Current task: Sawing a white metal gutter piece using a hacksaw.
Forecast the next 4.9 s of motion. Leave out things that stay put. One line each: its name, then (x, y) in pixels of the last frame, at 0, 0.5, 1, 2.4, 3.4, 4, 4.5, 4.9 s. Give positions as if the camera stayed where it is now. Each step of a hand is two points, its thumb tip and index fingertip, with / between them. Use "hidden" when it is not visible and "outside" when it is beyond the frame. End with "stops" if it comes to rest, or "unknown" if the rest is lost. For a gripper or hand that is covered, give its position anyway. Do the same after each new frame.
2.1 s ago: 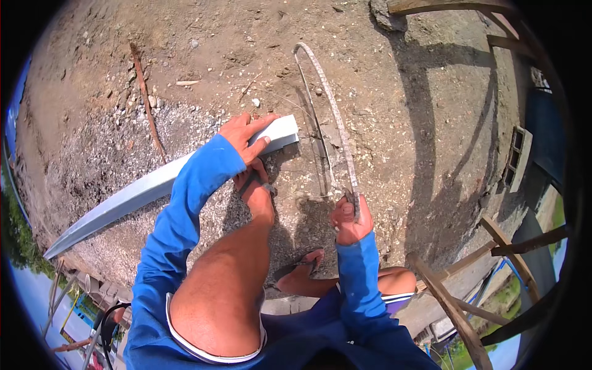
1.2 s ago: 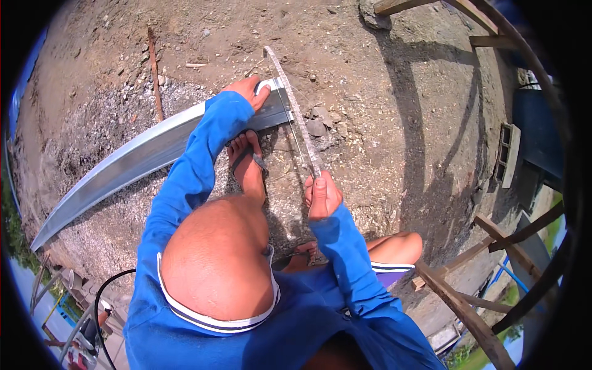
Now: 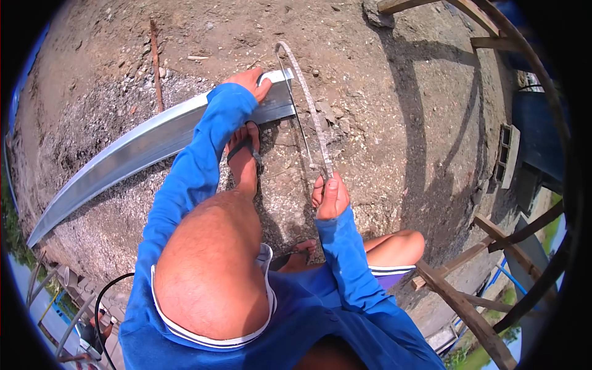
hacksaw with bent rebar frame: (313, 111) (307, 112) (319, 114) (350, 107) (307, 114) (299, 110) (296, 94) (297, 113)
long white metal gutter: (148, 143) (150, 142) (149, 143) (159, 140) (161, 137) stops
right hand: (335, 179)/(317, 184) (329, 182)/(314, 187) (338, 183)/(318, 187) (364, 171)/(341, 171) (327, 184)/(315, 189) (318, 176)/(312, 185) (309, 158)/(308, 168) (312, 183)/(310, 192)

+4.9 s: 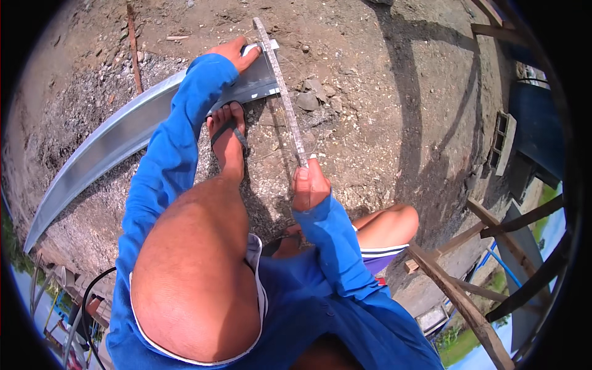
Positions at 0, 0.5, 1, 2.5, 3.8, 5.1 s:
hacksaw with bent rebar frame: (284, 92) (287, 58) (266, 41) (270, 46) (312, 66) (284, 75)
long white metal gutter: (140, 123) (139, 125) (121, 143) (133, 128) (129, 135) (135, 127)
left hand: (258, 52)/(241, 48) (257, 53)/(242, 50) (252, 49)/(237, 47) (256, 53)/(239, 50) (245, 71)/(243, 60) (241, 68)/(238, 58)
right hand: (301, 169)/(299, 177) (305, 122)/(297, 137) (283, 96)/(283, 103) (281, 100)/(283, 106) (335, 100)/(313, 113) (302, 144)/(300, 158)

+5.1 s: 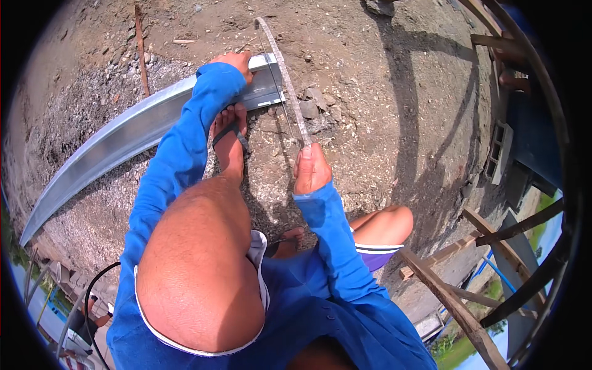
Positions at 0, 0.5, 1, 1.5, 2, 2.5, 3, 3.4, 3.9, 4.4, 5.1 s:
hacksaw with bent rebar frame: (289, 83) (293, 82) (289, 88) (296, 104) (299, 110) (300, 110) (293, 92) (302, 111) (291, 87) (278, 58) (291, 91)
right hand: (304, 150)/(301, 164) (308, 151)/(305, 163) (307, 159)/(300, 163) (319, 182)/(310, 192) (319, 189)/(310, 196) (317, 182)/(310, 189) (309, 169)/(307, 176) (318, 190)/(315, 196) (310, 158)/(304, 171) (294, 110)/(293, 123) (303, 161)/(302, 168)

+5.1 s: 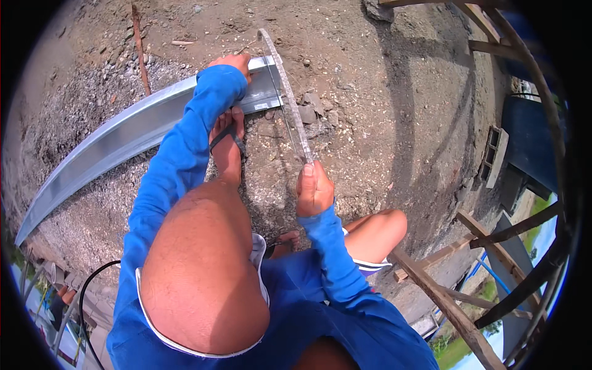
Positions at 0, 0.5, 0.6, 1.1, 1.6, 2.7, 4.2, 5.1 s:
hacksaw with bent rebar frame: (290, 95) (294, 112) (288, 95) (274, 54) (274, 45) (299, 111) (270, 43) (283, 86)
right hand: (302, 167)/(301, 174) (313, 184)/(306, 192) (308, 168)/(301, 177) (290, 107)/(289, 121) (282, 93)/(286, 103) (322, 194)/(311, 202) (287, 87)/(287, 100) (302, 158)/(294, 168)

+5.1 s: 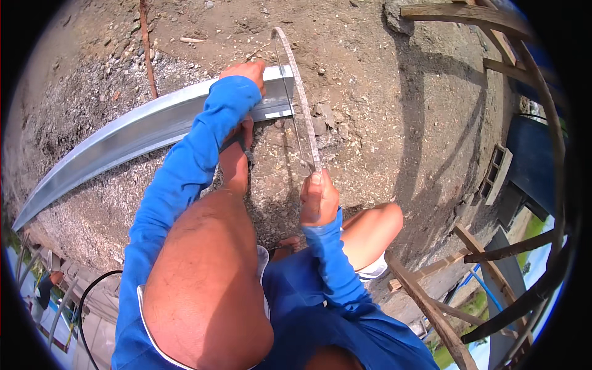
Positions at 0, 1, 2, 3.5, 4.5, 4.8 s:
hacksaw with bent rebar frame: (303, 99) (298, 55) (317, 124) (313, 99) (296, 52) (297, 62)
long white metal gutter: (142, 131) (148, 123) stops
right hand: (316, 175)/(306, 182) (300, 96)/(299, 107) (313, 157)/(308, 163) (328, 170)/(320, 188) (300, 96)/(300, 107) (303, 120)/(302, 129)

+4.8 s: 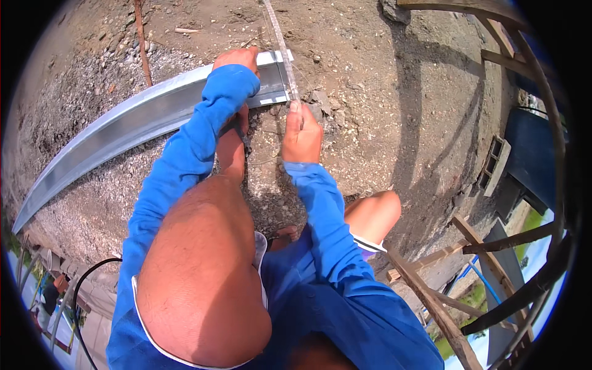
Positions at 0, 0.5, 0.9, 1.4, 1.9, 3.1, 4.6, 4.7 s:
hacksaw with bent rebar frame: (283, 51) (290, 42) (288, 45) (296, 101) (295, 65) (385, 128) (383, 89) (383, 88)
long white metal gutter: (140, 119) (145, 116) (143, 117) (135, 123) (141, 117) (118, 126) (108, 134) (107, 139)
left hand: (253, 69)/(251, 57) (259, 68)/(256, 60) (255, 69)/(253, 60) (244, 68)/(240, 59) (255, 72)/(251, 61) (253, 58)/(243, 24) (206, 116)/(216, 88) (205, 119)/(216, 90)
right hand: (291, 107)/(291, 116) (297, 84)/(295, 94) (295, 98)/(295, 108) (314, 184)/(306, 185) (304, 122)/(298, 131) (381, 183)/(363, 197) (352, 133)/(360, 134) (352, 132)/(362, 132)

